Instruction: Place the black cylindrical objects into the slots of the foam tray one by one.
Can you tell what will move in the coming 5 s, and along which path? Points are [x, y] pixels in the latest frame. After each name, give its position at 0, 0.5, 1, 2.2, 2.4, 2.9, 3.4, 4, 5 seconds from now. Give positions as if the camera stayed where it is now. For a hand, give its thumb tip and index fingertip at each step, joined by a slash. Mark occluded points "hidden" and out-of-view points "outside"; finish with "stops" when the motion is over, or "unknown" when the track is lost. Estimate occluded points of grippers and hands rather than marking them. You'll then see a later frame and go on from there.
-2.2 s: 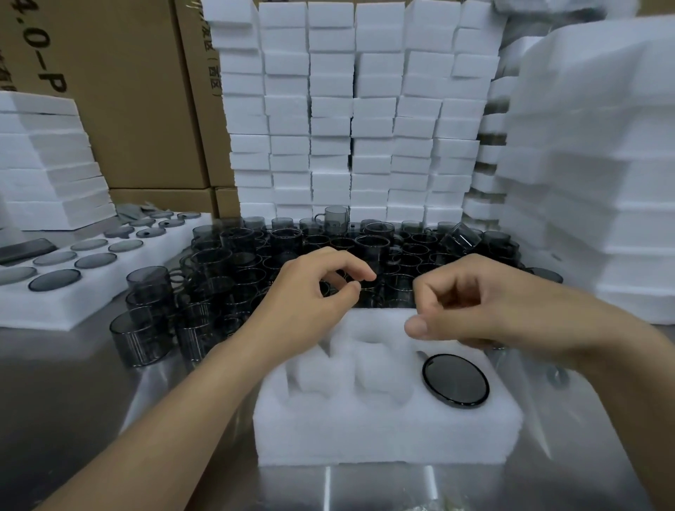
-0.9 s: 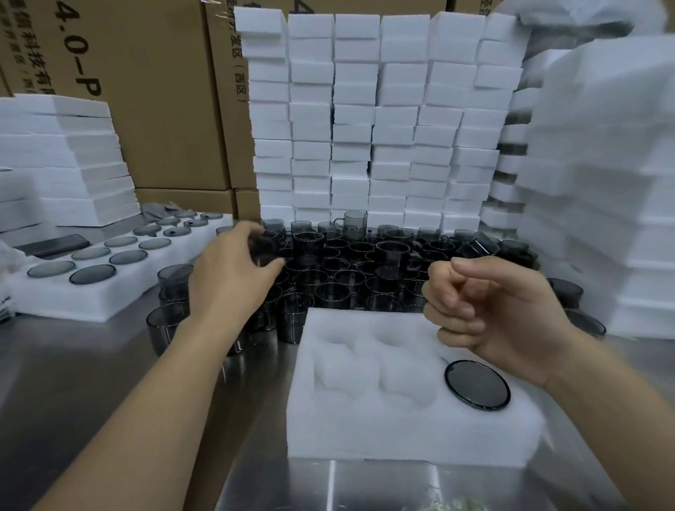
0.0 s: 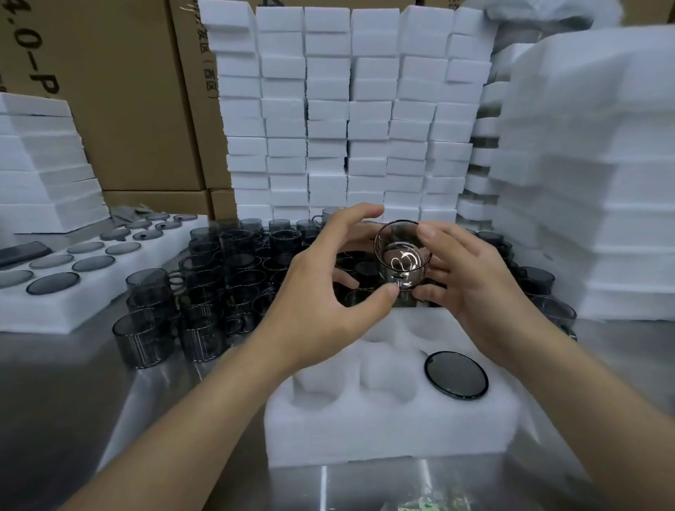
smoky black glass mug: [402, 253] [380, 244] [387, 224] [404, 242] [411, 259] [415, 284] [375, 257] [417, 308] [433, 315]
left hand: [390, 287]/[380, 213] [389, 269]/[363, 215] [398, 269]/[362, 188] [383, 277]/[378, 231] [389, 286]/[377, 254] [410, 314]/[408, 234] [375, 250]/[370, 265] [374, 271]/[379, 263] [370, 280]/[378, 280]
right hand: [422, 229]/[403, 229] [418, 236]/[397, 231] [415, 230]/[405, 271] [411, 241]/[413, 222] [405, 249]/[421, 208] [431, 228]/[397, 228] [388, 261]/[380, 234] [394, 287]/[422, 283] [410, 322]/[425, 293]

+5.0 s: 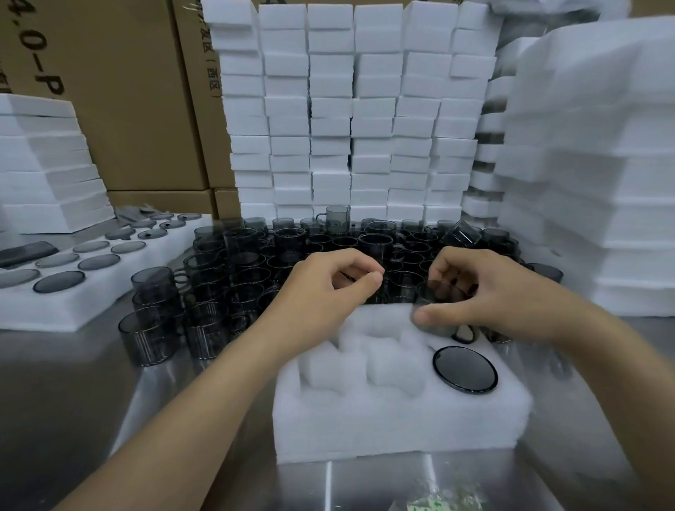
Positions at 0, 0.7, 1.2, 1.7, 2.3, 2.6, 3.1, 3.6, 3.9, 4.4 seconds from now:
smoky black glass mug: hidden hidden hidden hidden hidden hidden hidden hidden [373, 248] [387, 238]
left hand: [376, 276]/[384, 277] [314, 231]/[330, 236] [313, 245]/[328, 250] [322, 249]/[335, 256] [318, 249]/[329, 259] [328, 281]/[333, 284] [331, 278]/[325, 306] [336, 269]/[339, 274] [365, 247]/[365, 243] [388, 271]/[370, 206]
right hand: [417, 318]/[432, 289] [421, 323]/[421, 293] [421, 324]/[426, 308] [431, 320]/[425, 305] [424, 329]/[434, 311] [435, 325]/[454, 311] [383, 312]/[377, 285] [387, 308]/[384, 292] [394, 274]/[396, 246] [404, 260]/[422, 263]

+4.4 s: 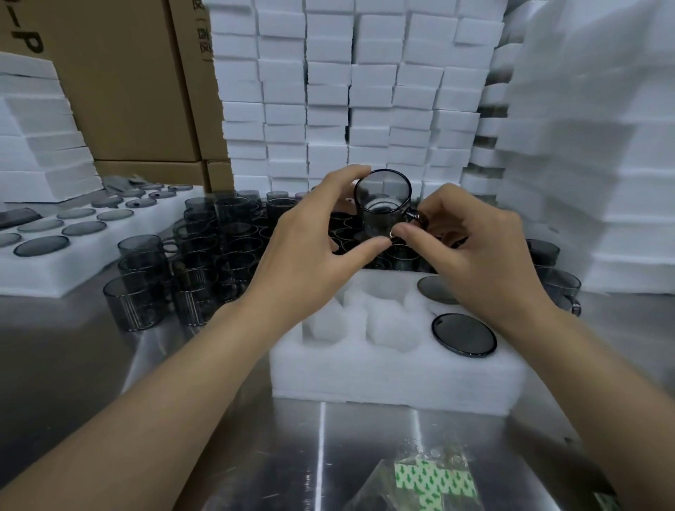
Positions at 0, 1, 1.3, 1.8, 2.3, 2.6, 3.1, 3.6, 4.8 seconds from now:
smoky black glass mug: [383, 202] [383, 195] [382, 196] [370, 213] [377, 217] [368, 220] [373, 226] stops
left hand: [383, 237]/[366, 168] [383, 221]/[363, 163] [383, 222]/[360, 163] [375, 241]/[353, 187] [385, 261]/[373, 181] [382, 252]/[361, 200] [384, 259]/[362, 207] [370, 258]/[364, 207] [384, 258]/[373, 201]
right hand: [400, 225]/[418, 228] [406, 214]/[413, 206] [418, 214]/[406, 208] [402, 229]/[394, 219] [409, 225]/[404, 254] [398, 229]/[408, 260] [397, 230]/[400, 266] [372, 251]/[384, 216] [387, 256]/[386, 181]

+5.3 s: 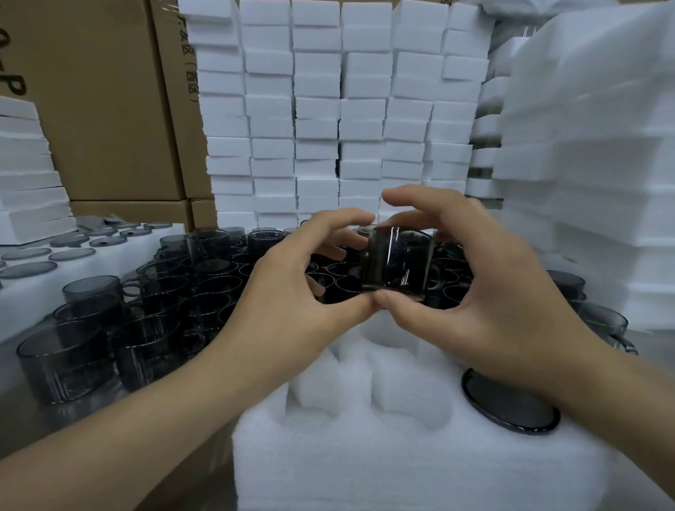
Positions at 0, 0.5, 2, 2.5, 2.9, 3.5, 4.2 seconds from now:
smoky black glass mug: [398, 261] [381, 280] [392, 330] stops
left hand: [385, 296]/[378, 218] [366, 308]/[379, 244] [374, 309]/[390, 306] [315, 283]/[321, 266] [297, 301]/[308, 278] [298, 285]/[318, 271] [338, 264]/[353, 264]
right hand: [382, 299]/[388, 200] [398, 263]/[397, 280] [379, 317]/[380, 304] [384, 338]/[386, 318] [385, 334]/[382, 313] [391, 310]/[378, 314] [387, 304]/[387, 294]

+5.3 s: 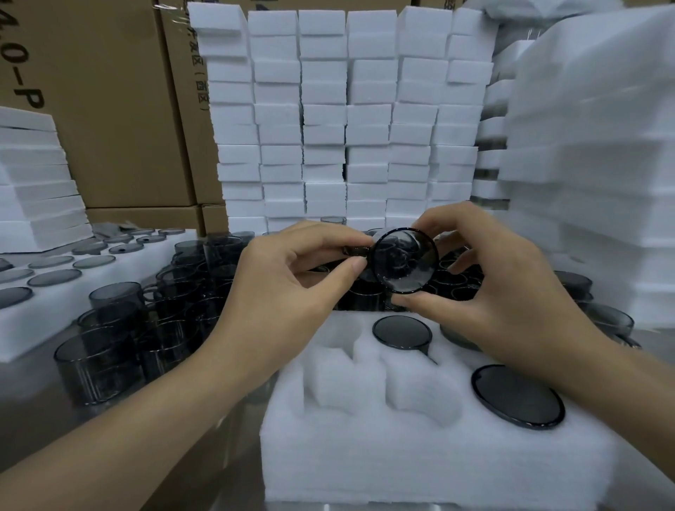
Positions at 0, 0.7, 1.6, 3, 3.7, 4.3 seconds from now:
smoky black glass mug: [404, 260] [406, 240] [410, 232] [423, 263] [403, 277] [410, 353]
left hand: [354, 267]/[365, 245] [352, 258]/[359, 206] [365, 252]/[361, 242] [353, 239]/[373, 251] [353, 259]/[373, 249] [325, 238]/[364, 242]
right hand: [398, 298]/[415, 234] [399, 283]/[421, 217] [406, 251]/[402, 227] [392, 292]/[411, 194] [405, 278]/[383, 262] [376, 369]/[367, 336]

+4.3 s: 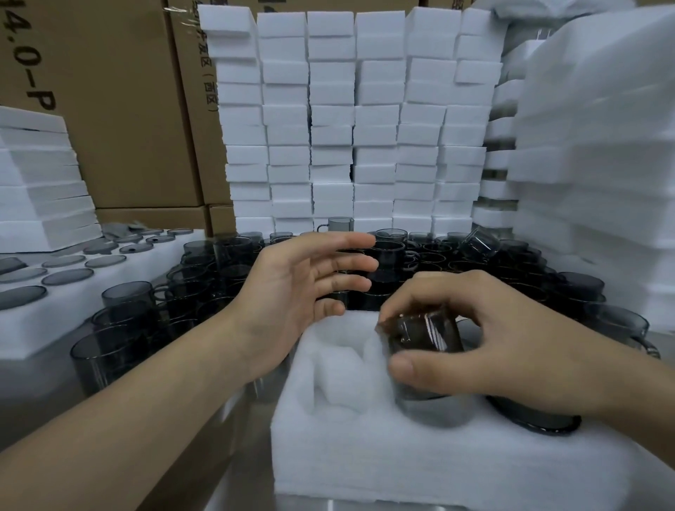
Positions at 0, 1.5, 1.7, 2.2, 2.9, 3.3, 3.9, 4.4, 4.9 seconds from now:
smoky black glass mug: [424, 353] [424, 391] [422, 393] [430, 394] stops
smoky black glass mug: [478, 248] [478, 248] [478, 248] [486, 245] [484, 267] [405, 271] [395, 273] [390, 256] [391, 230]
left hand: [338, 238]/[376, 242] [348, 253]/[379, 255] [348, 251]/[378, 256] [347, 284]/[363, 295] [343, 288]/[364, 285] [385, 307]/[381, 223] [387, 310]/[390, 234] [395, 283]/[382, 210] [388, 272]/[364, 178]
right hand: [394, 369]/[381, 336] [424, 420]/[390, 351] [427, 419]/[407, 362] [485, 244]/[489, 263] [467, 269]/[480, 275] [423, 295]/[414, 286] [417, 305]/[412, 250] [425, 276]/[422, 235] [425, 279]/[411, 230]

